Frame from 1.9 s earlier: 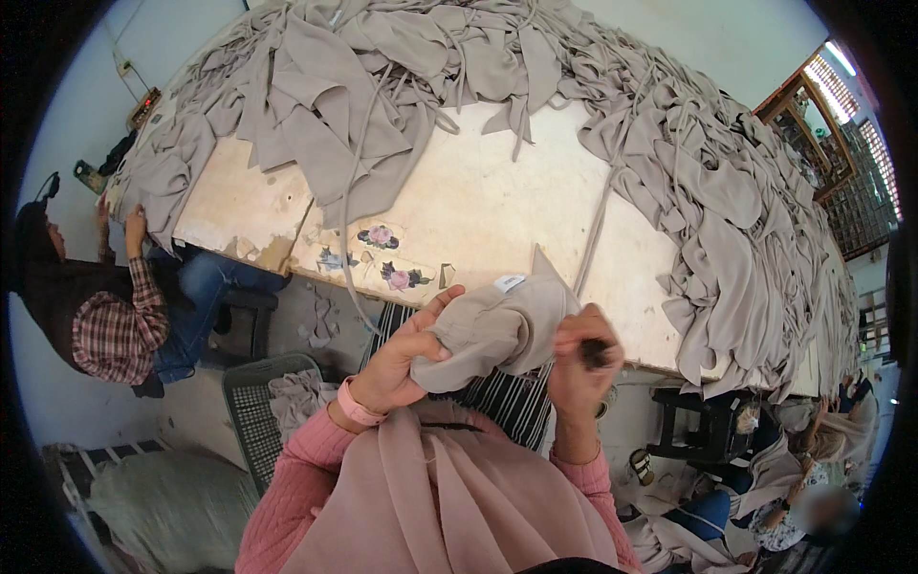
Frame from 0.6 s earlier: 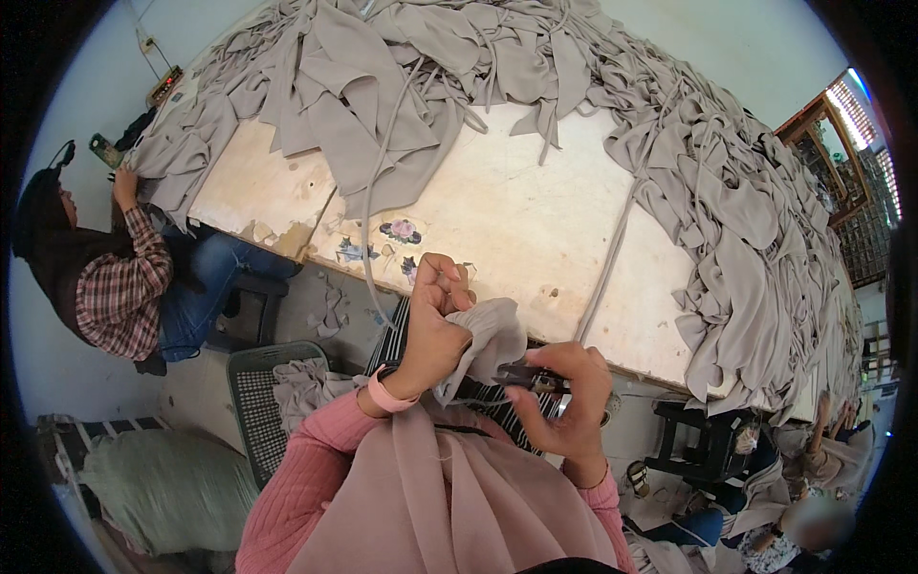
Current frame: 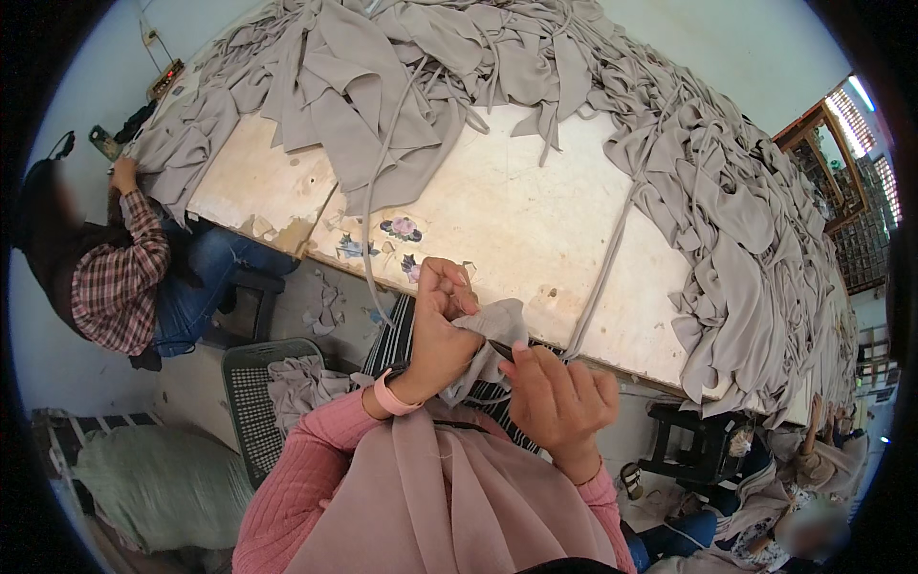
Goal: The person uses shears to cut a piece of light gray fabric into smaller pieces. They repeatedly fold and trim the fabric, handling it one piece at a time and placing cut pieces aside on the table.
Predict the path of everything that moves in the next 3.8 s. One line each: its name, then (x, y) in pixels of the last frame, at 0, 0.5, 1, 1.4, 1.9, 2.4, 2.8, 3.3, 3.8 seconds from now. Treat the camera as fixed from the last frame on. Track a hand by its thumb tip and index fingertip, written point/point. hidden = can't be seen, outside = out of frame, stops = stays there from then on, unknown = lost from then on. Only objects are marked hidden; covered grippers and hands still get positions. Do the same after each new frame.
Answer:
light gray fabric piece with elastic band: (489, 342) (487, 342) (493, 353) (499, 354) (495, 347) (496, 348) (499, 343) (584, 370) (565, 337)
small black thread shears: (505, 353) (516, 349) (518, 379) (580, 371) (538, 351) (527, 352) (530, 361) (708, 337) (717, 303)
left hand: (501, 317)/(462, 280) (495, 309)/(475, 298) (503, 336)/(479, 306) (513, 334)/(488, 314) (510, 328)/(485, 310) (508, 334)/(484, 312) (505, 328)/(480, 307) (494, 352)/(494, 327) (429, 277)/(449, 276)
right hand: (511, 360)/(523, 343) (505, 352)/(521, 336) (533, 362)/(528, 332) (532, 366)/(546, 341) (523, 355)/(539, 338) (517, 353)/(531, 341) (504, 368)/(527, 346) (682, 353)/(688, 326) (698, 317)/(698, 291)

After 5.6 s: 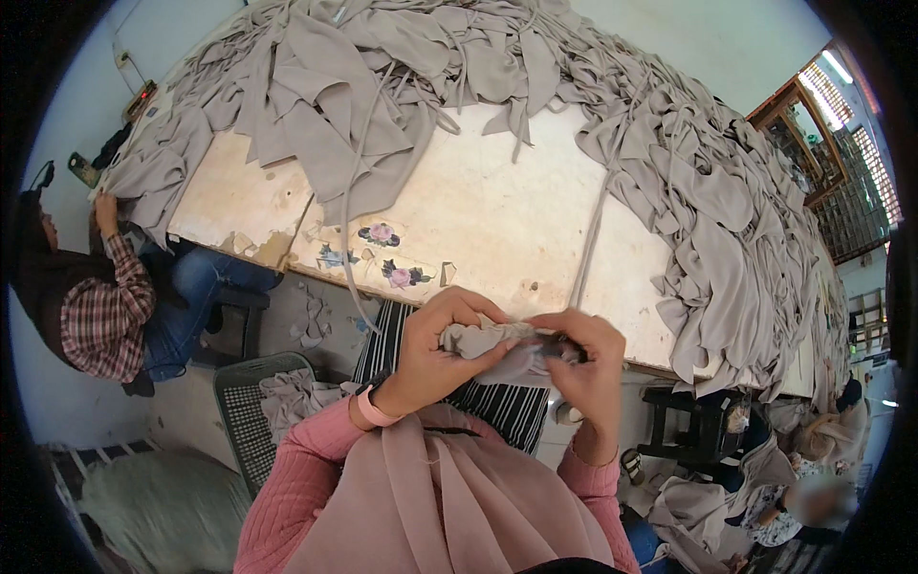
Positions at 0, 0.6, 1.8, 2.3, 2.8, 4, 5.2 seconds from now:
light gray fabric piece with elastic band: (502, 353) (570, 337) (517, 351) (543, 363) (551, 347) (487, 339) (486, 342)
small black thread shears: (565, 349) (705, 350) (628, 329) (640, 346) (694, 315) (557, 339) (576, 338)
left hand: (510, 341)/(484, 315) (461, 320)/(472, 310) (427, 375)/(433, 287) (503, 356)/(490, 327) (466, 318)/(469, 320) (501, 343)/(475, 316) (488, 358)/(470, 314)
right hand: (542, 342)/(554, 312) (693, 323)/(708, 303) (602, 317)/(598, 313) (608, 341)/(594, 333) (670, 301)/(663, 309) (525, 328)/(528, 319) (551, 336)/(540, 324)

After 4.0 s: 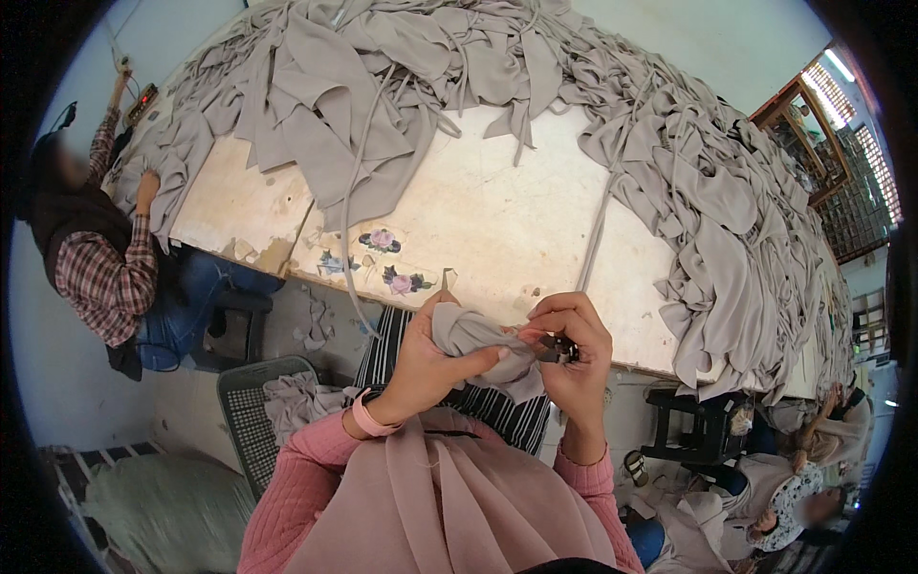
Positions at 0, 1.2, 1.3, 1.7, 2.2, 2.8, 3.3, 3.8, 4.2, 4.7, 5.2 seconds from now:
light gray fabric piece with elastic band: (488, 347) (487, 350) (494, 351) (492, 359) (491, 363) (492, 349) (496, 361) (509, 343) (546, 333) (497, 328) (491, 337)
small black thread shears: (558, 347) (578, 345) (593, 341) (559, 342) (563, 330) (596, 338) (556, 337) (584, 336) (692, 331) (603, 346) (612, 342)
left hand: (502, 351)/(475, 324) (488, 368)/(470, 323) (480, 358)/(464, 324) (498, 364)/(486, 346) (496, 374)/(481, 357) (499, 339)/(483, 327) (486, 339)/(488, 333) (493, 359)/(486, 330) (443, 298)/(447, 310) (496, 369)/(476, 285) (501, 377)/(484, 311)
right hand: (526, 336)/(529, 328) (552, 343)/(541, 331) (563, 340)/(551, 320) (515, 351)/(513, 322) (548, 319)/(548, 313) (538, 331)/(543, 306) (524, 330)/(527, 326) (531, 347)/(542, 322) (655, 312)/(656, 311) (546, 328)/(577, 313) (578, 335)/(575, 343)

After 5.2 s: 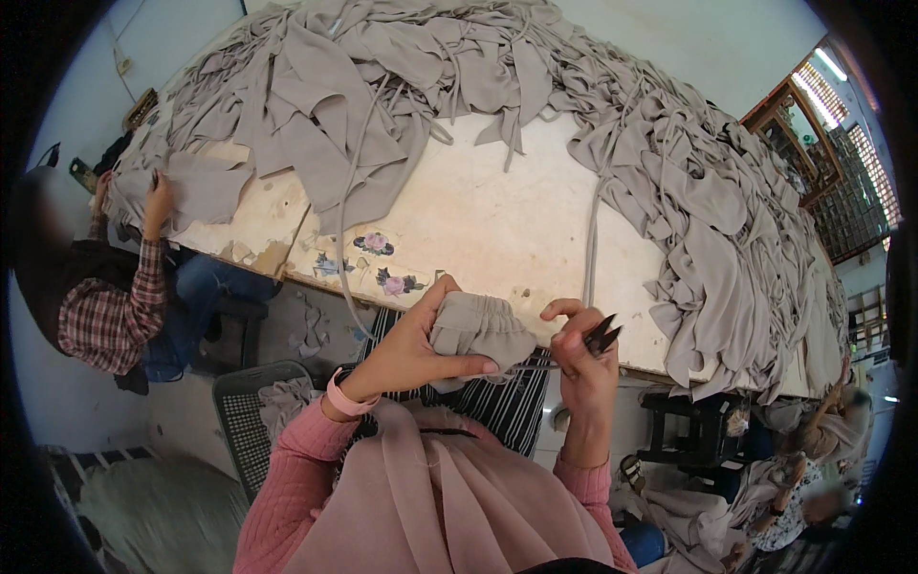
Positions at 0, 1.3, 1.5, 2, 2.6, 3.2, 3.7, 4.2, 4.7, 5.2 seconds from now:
light gray fabric piece with elastic band: (480, 334) (477, 339) (479, 339) (485, 343) (487, 331) (489, 332) (488, 335) (494, 336) (485, 354) (486, 366)
small black thread shears: (600, 337) (613, 353) (515, 394) (617, 353) (539, 355) (510, 352) (514, 352) (514, 352) (511, 355) (520, 350)
left hand: (491, 373)/(474, 309) (488, 382)/(483, 317) (495, 383)/(492, 325) (493, 382)/(489, 323) (482, 369)/(498, 303) (480, 378)/(499, 309) (480, 379)/(500, 313) (486, 379)/(500, 314) (473, 384)/(509, 332) (472, 389)/(511, 343)
right hand: (566, 331)/(563, 339) (588, 320)/(597, 313) (506, 359)/(501, 347) (582, 332)/(586, 314) (514, 357)/(533, 337) (505, 358)/(515, 339) (507, 357)/(518, 340) (510, 358)/(521, 342) (505, 366)/(521, 343) (517, 360)/(529, 340)

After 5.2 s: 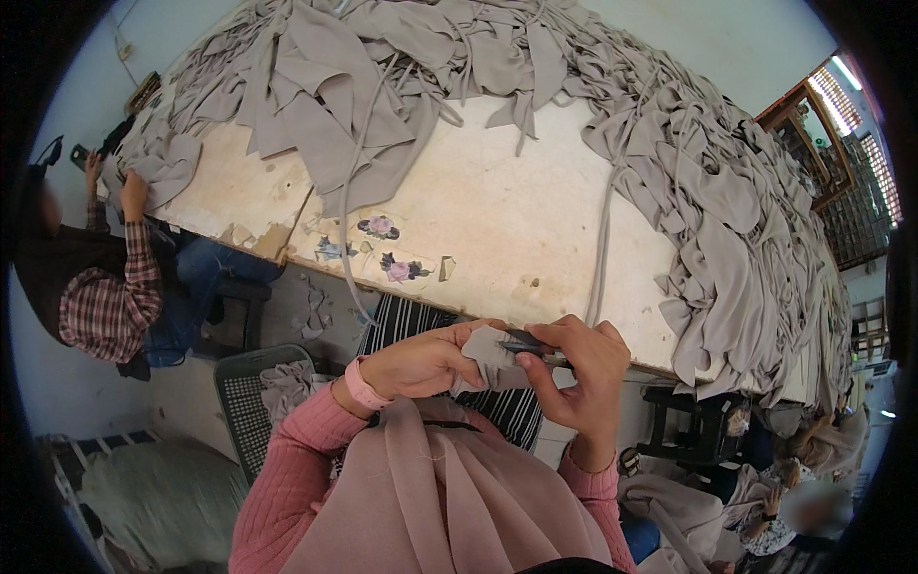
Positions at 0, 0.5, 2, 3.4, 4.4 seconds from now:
light gray fabric piece with elastic band: (492, 359) (497, 359) (494, 337) (477, 344) (491, 340)
small black thread shears: (528, 344) (533, 345) (586, 363) (541, 376) (524, 357)
left hand: (476, 382)/(519, 336) (481, 391)/(528, 341) (494, 368)/(513, 323) (464, 347)/(436, 342) (475, 357)/(468, 352)
right hand: (525, 355)/(537, 335) (524, 351)/(535, 330) (558, 347)/(558, 345) (508, 359)/(512, 333) (519, 363)/(525, 346)

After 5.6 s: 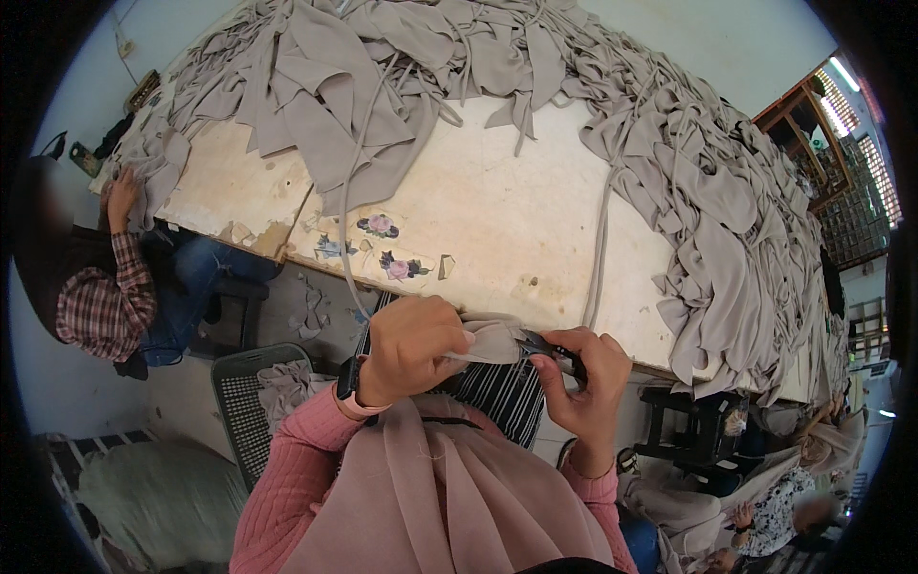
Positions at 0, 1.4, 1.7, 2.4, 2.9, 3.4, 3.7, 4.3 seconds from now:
light gray fabric piece with elastic band: (491, 340) (489, 331) (488, 329) (490, 327) (489, 328) (477, 319) (478, 319) (491, 326)
small black thread shears: (549, 352) (530, 352) (543, 358) (546, 367) (543, 378) (534, 357) (534, 352) (557, 327)
left hand: (470, 351)/(464, 342) (479, 352)/(474, 346) (478, 352)/(470, 344) (481, 350)/(473, 344) (496, 339)/(460, 319) (489, 333)/(443, 310) (489, 334)/(451, 314) (481, 328)/(479, 305)
right hand: (533, 356)/(547, 343) (528, 357)/(544, 342) (533, 361)/(549, 346) (531, 370)/(543, 340) (500, 376)/(525, 353) (521, 355)/(536, 349) (519, 346)/(532, 343) (525, 332)/(546, 290)

